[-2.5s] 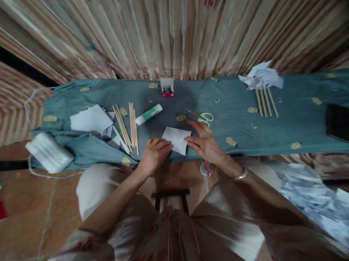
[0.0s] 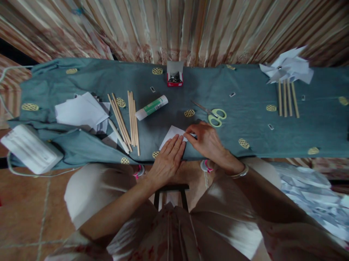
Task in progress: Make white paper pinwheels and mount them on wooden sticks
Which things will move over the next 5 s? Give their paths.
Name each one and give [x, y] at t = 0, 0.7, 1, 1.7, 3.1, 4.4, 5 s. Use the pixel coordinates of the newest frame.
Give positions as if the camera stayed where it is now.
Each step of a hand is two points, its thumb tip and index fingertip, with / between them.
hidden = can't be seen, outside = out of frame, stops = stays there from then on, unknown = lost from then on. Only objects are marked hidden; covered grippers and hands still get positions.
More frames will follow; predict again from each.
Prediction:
white paper square: [173, 136] [175, 135] [177, 137] [176, 138] [177, 117] [170, 99] [172, 100]
light green scissors: [212, 115] [212, 115] [212, 115] [212, 115] [209, 114] [194, 136] [194, 136]
left hand: [183, 160]/[187, 143] [181, 159]/[186, 143] [171, 164]/[175, 147] [159, 169]/[162, 153] [172, 121]/[166, 126] [164, 104]/[162, 110] [166, 105]/[164, 110]
right hand: [184, 132]/[186, 136] [191, 136]/[189, 125] [196, 135]/[190, 127] [186, 142]/[183, 130] [212, 118]/[210, 112] [191, 145]/[184, 138] [190, 145]/[184, 138]

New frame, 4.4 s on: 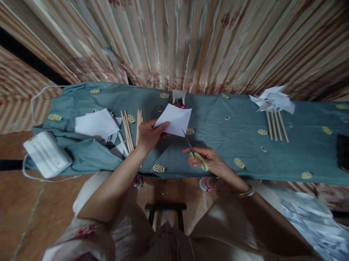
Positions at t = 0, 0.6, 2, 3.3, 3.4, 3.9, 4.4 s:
white paper square: [174, 120] [176, 121] [177, 124] [180, 126] stops
left hand: [169, 123]/[167, 127] [171, 124]/[169, 128] [174, 127]/[171, 131] [177, 130]/[173, 133] stops

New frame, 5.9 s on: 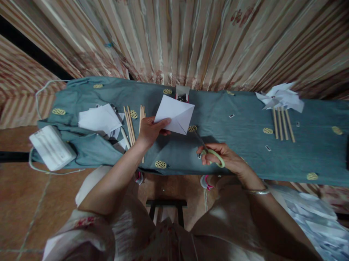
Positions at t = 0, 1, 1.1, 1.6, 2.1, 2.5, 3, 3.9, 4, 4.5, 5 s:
white paper square: [175, 115] [193, 129] [192, 128] [186, 126] [174, 114] [176, 114] [177, 115] [176, 115] [177, 115] [179, 117] [179, 118]
light green scissors: [206, 148] [214, 133] [212, 133] [203, 135] [195, 150] stops
left hand: [173, 120]/[168, 124] [191, 134]/[192, 135] [199, 143]/[195, 137] [191, 136]/[187, 135] [180, 123]/[174, 121] [180, 124]/[175, 122] [181, 124]/[175, 122] [180, 125]/[175, 122] [179, 124]/[175, 123] [182, 129]/[177, 126] [182, 129]/[178, 126]
right hand: [201, 156]/[198, 154] [199, 140]/[206, 135] [197, 139]/[205, 134] [189, 140]/[195, 135] [187, 155]/[189, 155] [186, 157]/[187, 159] stops

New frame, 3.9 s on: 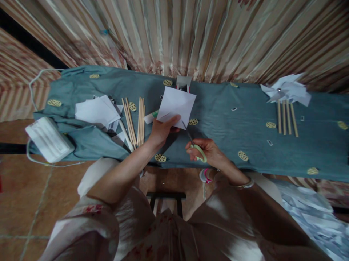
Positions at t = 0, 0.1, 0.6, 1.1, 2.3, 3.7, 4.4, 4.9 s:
white paper square: [177, 107] [177, 107] [179, 110] [180, 110] [184, 114] [184, 115] [184, 116] [182, 112]
left hand: [180, 117]/[175, 115] [179, 117]/[175, 116] [182, 122]/[177, 119] [182, 122]/[178, 119] [186, 125]/[182, 123] [187, 127]/[183, 124] [187, 127]/[183, 125] [184, 122]/[180, 122]

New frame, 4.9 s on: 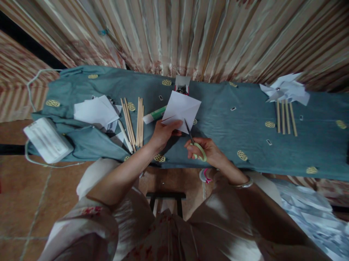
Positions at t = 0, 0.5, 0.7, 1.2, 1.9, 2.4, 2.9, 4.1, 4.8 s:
white paper square: [181, 112] [172, 103] [184, 113] [195, 131] [198, 126] [206, 120] [196, 121] [171, 108] [171, 107]
light green scissors: [194, 143] [213, 129] [226, 119] [215, 121] [219, 120] [229, 115] [217, 117] [183, 143] [183, 142]
left hand: [183, 122]/[179, 122] [175, 114]/[174, 113] [183, 123]/[178, 122] [190, 128]/[186, 134] [186, 131]/[181, 137] [181, 124]/[180, 126] [195, 125]/[192, 129] [165, 113]/[168, 115] [166, 113]/[168, 115]
right hand: [185, 148]/[187, 150] [207, 128]/[201, 132] [219, 117]/[211, 120] [198, 128]/[203, 122] [202, 123]/[208, 119] [211, 119]/[217, 116] [202, 117]/[205, 116] [173, 148]/[176, 151] [174, 147]/[177, 150]

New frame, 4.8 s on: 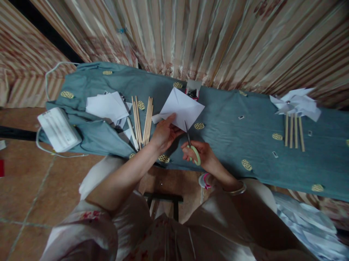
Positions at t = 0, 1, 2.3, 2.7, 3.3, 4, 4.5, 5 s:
white paper square: [182, 109] [184, 113] [186, 114] [187, 115] [187, 114] [188, 114] [187, 112] [183, 105]
light green scissors: [190, 145] [191, 144] [192, 143] [193, 143] [193, 143] [194, 143] [193, 144] [206, 145]
left hand: [175, 115]/[178, 117] [177, 118]/[180, 119] [180, 118]/[181, 120] [180, 119]/[182, 121] [181, 119]/[182, 121] [181, 119]/[182, 121] [179, 117]/[182, 118] [177, 108]/[180, 108]
right hand: [180, 149]/[183, 152] [181, 147]/[183, 151] [182, 147]/[184, 150] [182, 146]/[186, 151] [183, 145]/[186, 151] [183, 145]/[187, 151] [182, 147]/[185, 151] [200, 149]/[199, 152]

